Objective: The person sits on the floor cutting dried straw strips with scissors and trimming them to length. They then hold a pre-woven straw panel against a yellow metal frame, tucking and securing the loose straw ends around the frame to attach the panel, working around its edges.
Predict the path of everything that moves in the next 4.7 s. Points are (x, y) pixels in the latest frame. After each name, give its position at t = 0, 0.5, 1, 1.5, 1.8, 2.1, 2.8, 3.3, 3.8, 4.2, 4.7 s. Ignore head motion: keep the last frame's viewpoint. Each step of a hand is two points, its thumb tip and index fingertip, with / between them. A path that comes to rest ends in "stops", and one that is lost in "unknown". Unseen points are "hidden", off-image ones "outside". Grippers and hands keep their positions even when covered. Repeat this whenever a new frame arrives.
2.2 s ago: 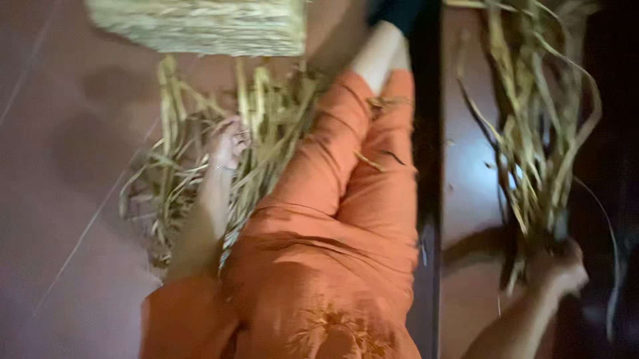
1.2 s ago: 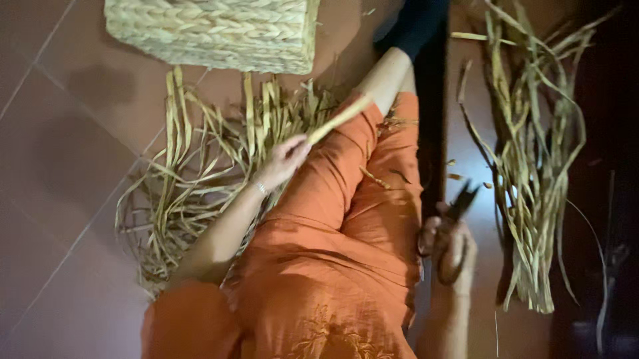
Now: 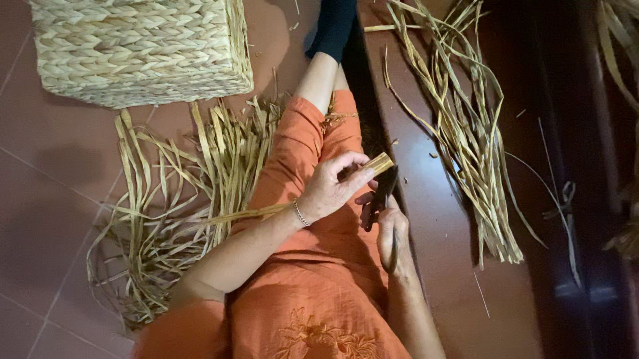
large black scissors: (383, 197) (379, 198) (379, 197) (394, 199) (424, 200) (462, 214) (495, 258) (425, 210) (435, 201) (400, 192) (399, 191)
single dried straw strip: (268, 210) (261, 207) (257, 206) (255, 207) (288, 194) (335, 160) (329, 176) (338, 183) (342, 187) stops
left hand: (369, 174)/(371, 164) (371, 179)/(369, 179) (369, 184)/(365, 184) (369, 194)/(367, 180) (354, 218)/(350, 215) (266, 144)/(285, 153) (194, 85)/(206, 84) (309, 155)/(311, 145) (310, 165)/(311, 155) (311, 175)/(313, 165) (312, 174)/(314, 164)
right hand: (392, 208)/(371, 180) (383, 209)/(367, 191) (379, 207)/(362, 196) (383, 188)/(379, 194) (420, 183)/(413, 200) (464, 198)/(453, 219) (493, 238)/(489, 238) (419, 214)/(423, 188) (426, 207)/(456, 180) (398, 202)/(401, 177) (399, 195)/(389, 184)

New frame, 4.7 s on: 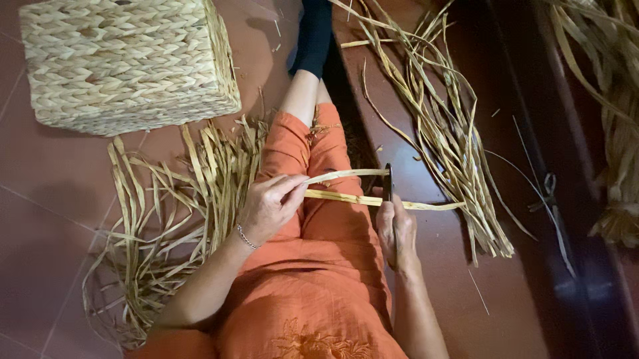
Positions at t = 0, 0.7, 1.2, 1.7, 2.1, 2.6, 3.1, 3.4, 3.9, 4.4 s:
large black scissors: (388, 195) (400, 196) (409, 203) (487, 210) (501, 205) (451, 187) (381, 175) (387, 183) (387, 192) (428, 196)
single dried straw strip: (335, 196) (328, 195) (292, 190) (361, 80) (431, 95) hidden hidden hidden hidden hidden
small bunch of dried straw strips: hidden hidden hidden hidden hidden hidden (211, 178) (199, 177) (224, 144) (292, 179)
left hand: (304, 185)/(305, 176) (289, 181)/(293, 172) (196, 140)/(200, 134) (270, 8)/outside (314, 102)/(315, 94) (191, 165)/(187, 160) (217, 165)/(213, 160) (206, 169)/(202, 164) (237, 138)/(244, 129) (341, 186)/(333, 182)
right hand: (388, 198)/(379, 189) (402, 194)/(384, 190) (407, 211)/(415, 196) (466, 209)/(478, 201) (499, 205)/(506, 204) (444, 177)/(440, 177) (377, 165)/(371, 165) (381, 173)/(377, 172) (380, 184)/(376, 179) (413, 180)/(417, 166)

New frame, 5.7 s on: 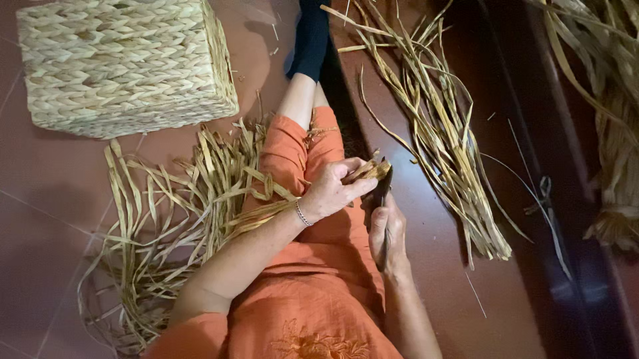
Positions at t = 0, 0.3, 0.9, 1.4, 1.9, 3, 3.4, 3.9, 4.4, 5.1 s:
large black scissors: (381, 197) (384, 198) (388, 198) (381, 195) (381, 200) (397, 207) (457, 227) (457, 236) (414, 228) (395, 206)
small bunch of dried straw strips: (268, 212) (266, 213) (265, 212) (268, 207) (269, 205) (277, 206) (287, 216) (291, 230) (285, 219) (257, 220)
left hand: (375, 182)/(372, 183) (374, 184)/(370, 186) (371, 189)/(368, 192) (366, 174)/(376, 162) (365, 176)/(363, 171) (372, 206)/(369, 193) (316, 227)/(316, 221) (291, 190)/(288, 180) (329, 189)/(322, 189) (351, 209)/(355, 202)
right hand: (386, 208)/(371, 185) (380, 206)/(372, 195) (392, 206)/(375, 192) (374, 210)/(373, 187) (376, 209)/(379, 185) (383, 202)/(379, 200) (461, 214)/(443, 220) (453, 222)/(441, 232) (406, 217)/(403, 233) (382, 197)/(377, 206)

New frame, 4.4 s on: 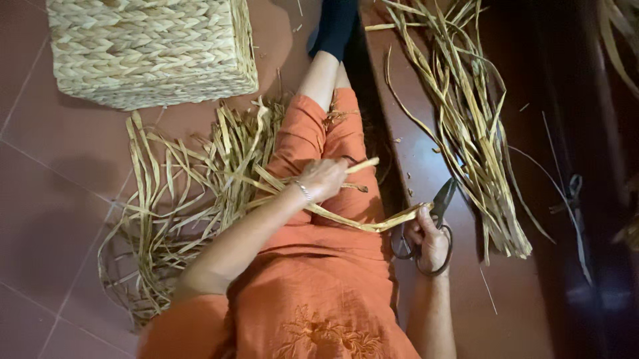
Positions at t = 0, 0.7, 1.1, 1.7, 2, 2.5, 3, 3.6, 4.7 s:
large black scissors: (431, 219) (414, 196) (409, 187) (398, 191) (401, 189) (415, 192) (409, 191) (404, 188) (395, 191)
small bunch of dried straw strips: (300, 201) (274, 200) (274, 199) (272, 199) (272, 199) (272, 198) (274, 197) (281, 197) (288, 198)
left hand: (346, 175)/(339, 173) (369, 196)/(373, 189) (374, 199)/(373, 199) (364, 166)/(361, 166) (365, 173)/(362, 167) (365, 173)/(362, 164) (367, 172)/(364, 158) (374, 187)/(373, 175) (367, 199)/(372, 143)
right hand: (424, 208)/(419, 223) (402, 186)/(396, 195) (409, 175)/(390, 172) (406, 197)/(388, 171) (401, 197)/(385, 179) (418, 195)/(398, 181) (410, 196)/(394, 178) (402, 198)/(392, 186) (378, 193)/(377, 178)

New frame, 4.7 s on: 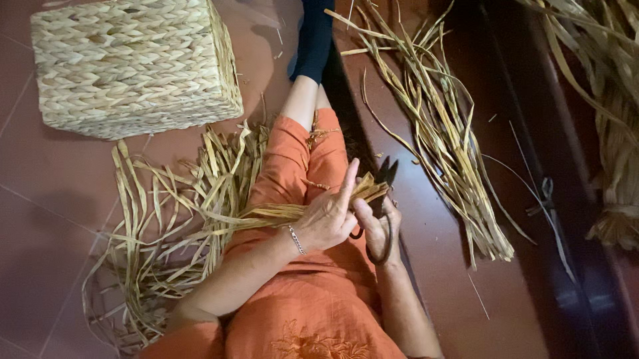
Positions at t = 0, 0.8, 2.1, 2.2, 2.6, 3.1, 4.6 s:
large black scissors: (377, 201) (431, 203) (479, 261) (479, 261) (497, 255) (364, 201) (363, 183)
small bunch of dried straw strips: (275, 214) (325, 192) (347, 182) (348, 185) (323, 205) (326, 213) (329, 217)
left hand: (351, 210)/(351, 157) (333, 214)/(340, 197) (254, 124)/(266, 118) (256, 121)/(270, 116) (291, 133)/(299, 120) (309, 153)/(319, 147) (331, 169)/(323, 166)
right hand: (361, 204)/(360, 190) (433, 190)/(423, 202) (497, 240)/(483, 240) (490, 230)/(472, 226) (516, 243)/(505, 231) (360, 202)/(354, 178) (360, 186)/(353, 169)

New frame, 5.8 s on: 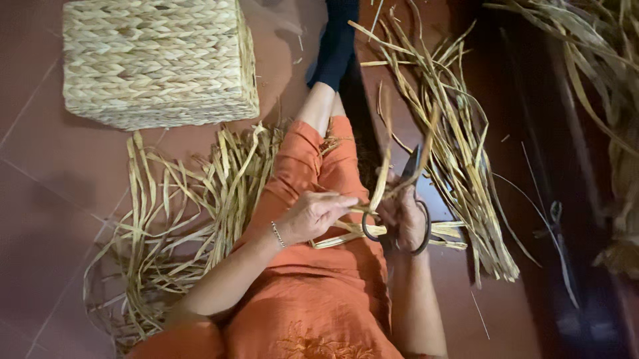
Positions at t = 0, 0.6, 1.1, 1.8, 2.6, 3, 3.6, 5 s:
large black scissors: (404, 191) (379, 207) (375, 210) (389, 208) (381, 214) (392, 208) (379, 210) (415, 206)
left hand: (347, 209)/(356, 199) (353, 204)/(355, 191) (353, 207)/(358, 198) (352, 207)/(352, 208) (347, 202)/(343, 202) (351, 206)/(348, 203) (340, 194)/(337, 195) (324, 186)/(316, 155)
right hand: (411, 187)/(383, 173) (360, 207)/(360, 212) (361, 205)/(354, 214) (379, 202)/(370, 193) (364, 212)/(363, 213) (380, 199)/(375, 201) (379, 210)/(368, 198) (404, 203)/(402, 199)

